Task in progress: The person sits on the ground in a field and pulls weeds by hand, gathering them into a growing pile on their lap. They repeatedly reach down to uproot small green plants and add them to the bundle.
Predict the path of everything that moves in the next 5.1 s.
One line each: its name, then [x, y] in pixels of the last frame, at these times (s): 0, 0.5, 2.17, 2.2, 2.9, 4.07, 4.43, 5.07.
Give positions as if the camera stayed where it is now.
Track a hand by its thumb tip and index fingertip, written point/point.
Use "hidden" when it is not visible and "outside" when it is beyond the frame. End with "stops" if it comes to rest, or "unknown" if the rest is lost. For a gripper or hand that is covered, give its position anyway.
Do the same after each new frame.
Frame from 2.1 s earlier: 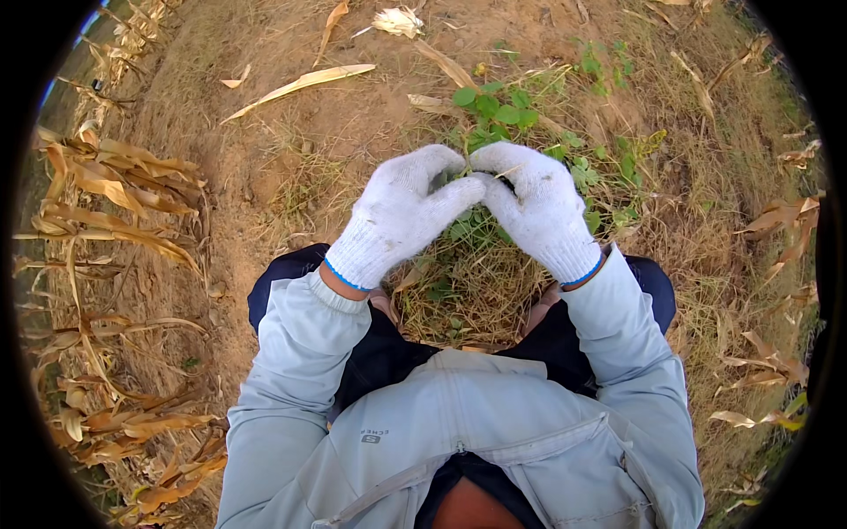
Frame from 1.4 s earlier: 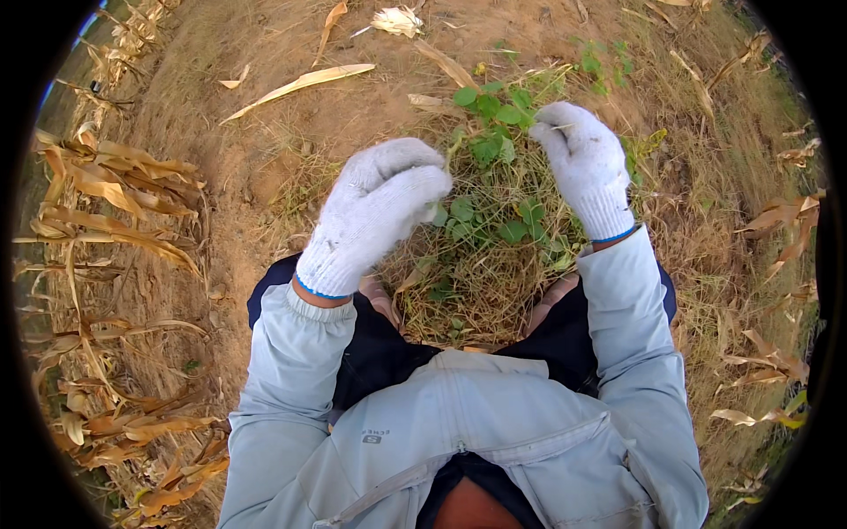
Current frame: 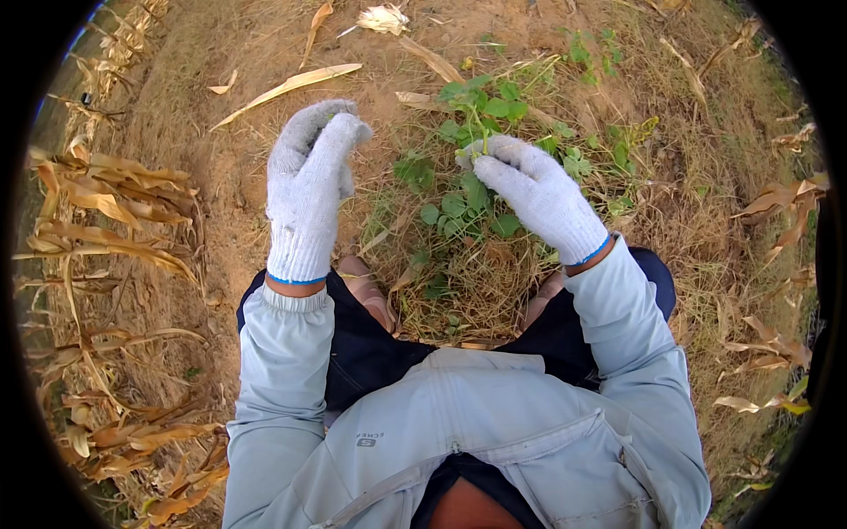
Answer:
long thin leafy vine: hidden hidden hidden hidden [346, 152] [220, 300] [251, 283] [349, 165]
short green leafy sprig: [476, 130] [489, 114] hidden hidden hidden hidden hidden hidden
left hand: [350, 120]/[354, 109] [447, 175]/[442, 161] [326, 167]/[317, 150] [323, 170]/[316, 155] [354, 237]/[325, 172] [204, 363]/[212, 347] [221, 346]/[231, 334] [181, 184]/[199, 179]
right hand: [479, 165]/[467, 163] [532, 104]/[517, 85] [429, 277]/[435, 268] [426, 272]/[431, 263] [402, 64]/[388, 63] [283, 141]/[249, 137] [407, 76]/[400, 83] [755, 166]/[745, 150]

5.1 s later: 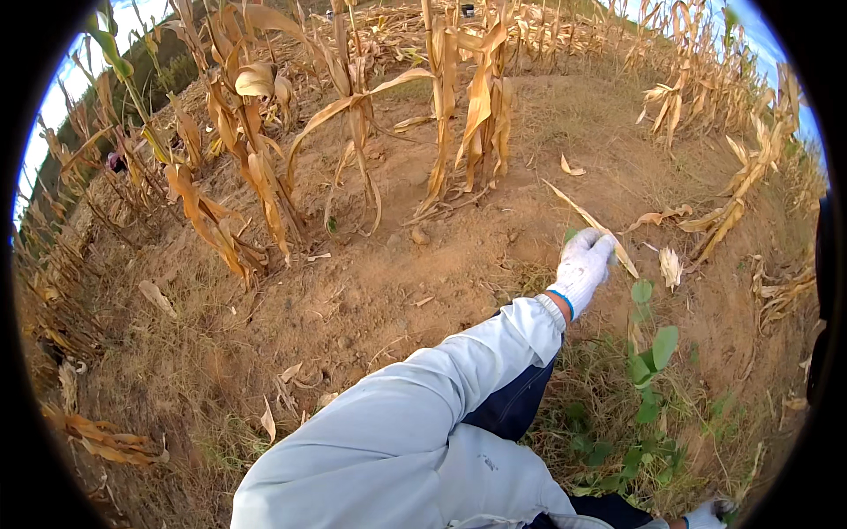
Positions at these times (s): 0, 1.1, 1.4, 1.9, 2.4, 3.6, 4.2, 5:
long thin leafy vine: [646, 337] [689, 385] [685, 383] [689, 386] [687, 365] [711, 344] [636, 339] hidden
left hand: [614, 240]/[616, 250] [701, 372]/[697, 376] [691, 379]/[692, 382] [687, 388]/[681, 389] [694, 342]/[691, 346] [677, 261]/[677, 268] [669, 259]/[664, 247] [678, 274]/[678, 272]

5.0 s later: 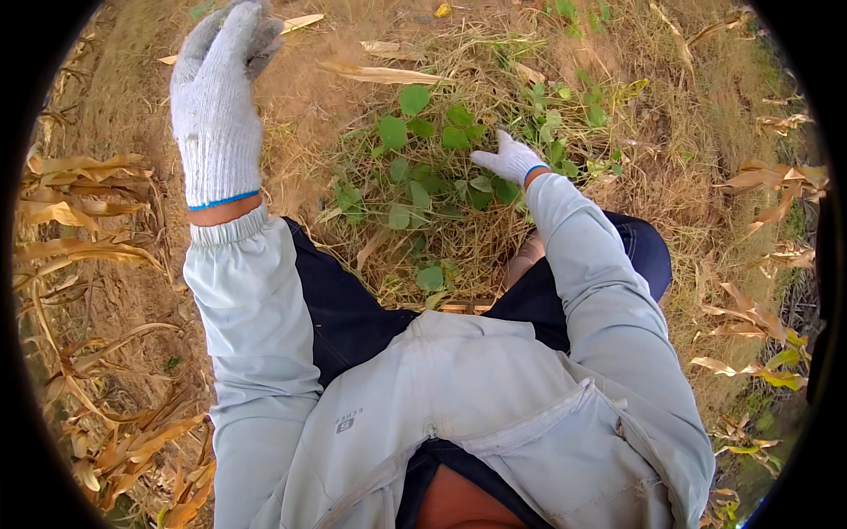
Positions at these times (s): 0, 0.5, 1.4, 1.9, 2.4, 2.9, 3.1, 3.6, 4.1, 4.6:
bundle of leafy weeds and grass: [443, 165] [336, 198] [358, 168] [395, 187] [481, 52] [502, 86] [512, 102] [524, 78] [453, 82] [378, 75]
left hand: [234, 13]/[247, 3] [240, 18]/[257, 7] [244, 25]/[264, 17] [279, 15]/[294, 10] [321, 25]/[322, 17] [383, 16]/[377, 1] [506, 96]/[493, 31] [456, 67]/[446, 65] [377, 58]/[375, 56] [278, 50]/[293, 59]
right hand: [477, 154]/[498, 136] [341, 223]/[345, 208] [468, 140]/[485, 123] [441, 196]/[444, 190] outside [515, 79]/[515, 64] [506, 67]/[494, 47] [650, 12]/[644, 14] [729, 71]/[720, 65] [705, 60]/[697, 53]

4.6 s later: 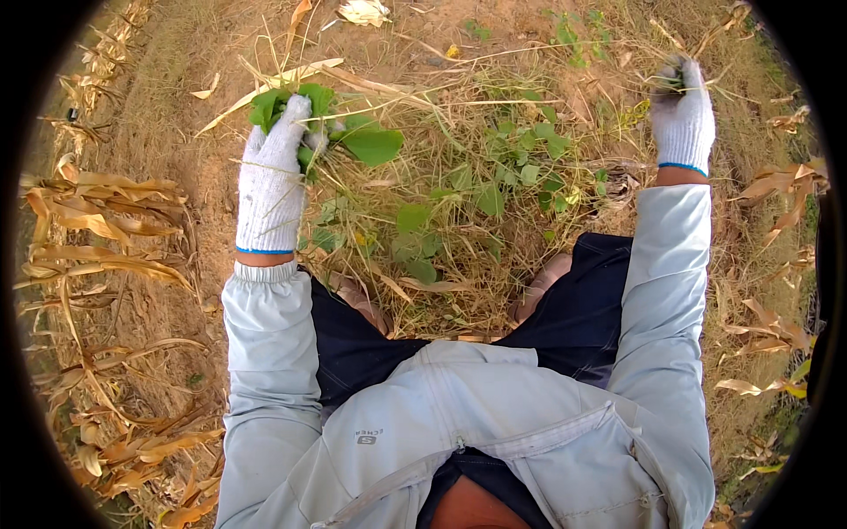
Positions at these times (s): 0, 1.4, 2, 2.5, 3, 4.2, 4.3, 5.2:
bundle of leafy weeds and grass: [364, 126] [229, 87] hidden [56, 115] [97, 160] hidden hidden [216, 107]
left hand: [298, 100]/[311, 108] [182, 134]/[197, 120] [481, 182]/[465, 126] [357, 86]/[379, 75] [304, 99]/[331, 80] [326, 102]/[346, 89] [352, 110]/[373, 98] [254, 95]/[278, 88]
right hand: [690, 66]/[682, 61] [645, 59]/[649, 52] [497, 112]/[483, 95] [446, 179]/[446, 121] [430, 175]/[424, 144] [471, 139]/[463, 108] [483, 132]/[470, 103] [555, 82]/[559, 69]

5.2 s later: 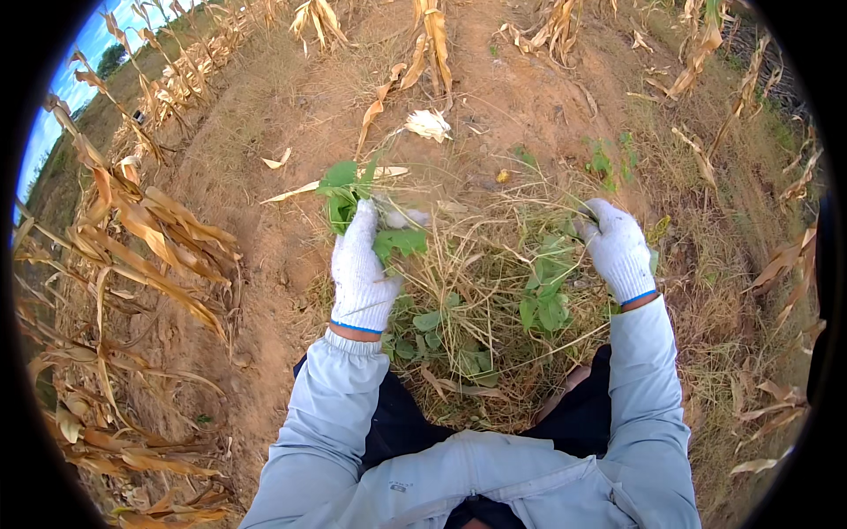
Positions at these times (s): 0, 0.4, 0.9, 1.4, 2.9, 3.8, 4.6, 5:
bundle of leafy weeds and grass: [430, 251] [428, 255] [445, 264] [506, 265] [473, 272] [461, 242] [469, 293] [477, 328]
left hand: [362, 204]/[381, 204] [350, 201]/[365, 204] [346, 201]/[344, 196] [520, 305]/[484, 210] [461, 233]/[463, 212] [457, 227]/[471, 227] [414, 286]/[432, 261] [450, 299]/[475, 268]
right hand: [584, 222]/[588, 210] [611, 208]/[616, 196] [618, 206]/[625, 195] [543, 242]/[532, 227] [474, 285]/[502, 226] [528, 243]/[534, 196] [503, 292]/[494, 243] [519, 275]/[504, 252]

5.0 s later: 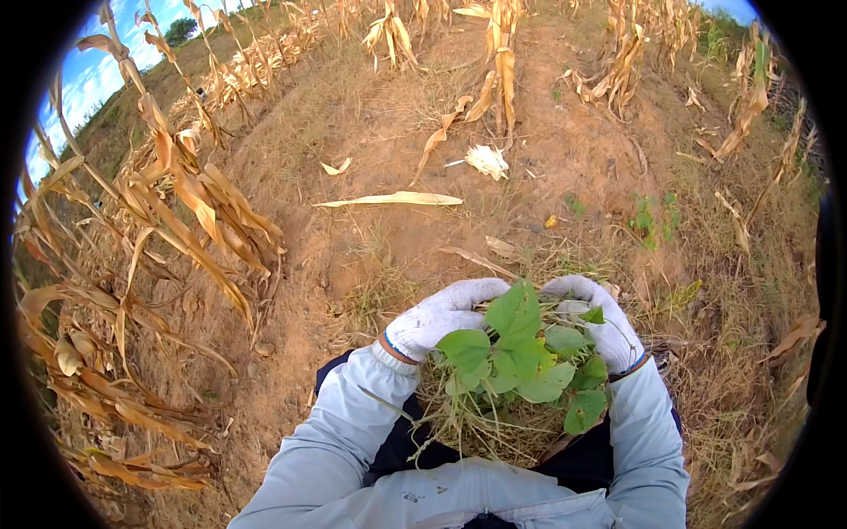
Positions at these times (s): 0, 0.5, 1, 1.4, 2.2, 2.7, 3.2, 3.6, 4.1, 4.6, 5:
bundle of leafy weeds and grass: [513, 357] [517, 287] [561, 288] [591, 284] [452, 179] [529, 309] [480, 209] [405, 185] [532, 349] [466, 217] [333, 174]
left hand: [496, 326]/[521, 302] [473, 266]/[477, 244] [540, 309]/[543, 271] [515, 267]/[497, 229] [450, 221]/[451, 209] [469, 313]/[484, 278] [447, 251]/[445, 236] [380, 211]/[368, 197] [469, 337]/[490, 305] [420, 237]/[417, 222] [333, 234]/[314, 212]
right hand: [559, 314]/[549, 292] [559, 297]/[549, 282] [565, 280]/[557, 281] [616, 255]/[590, 250] [498, 360]/[502, 327] [588, 290]/[592, 264] [549, 298]/[525, 298] [516, 364]/[508, 342] [621, 269]/[619, 261] [521, 332]/[509, 324] [538, 331]/[536, 327]

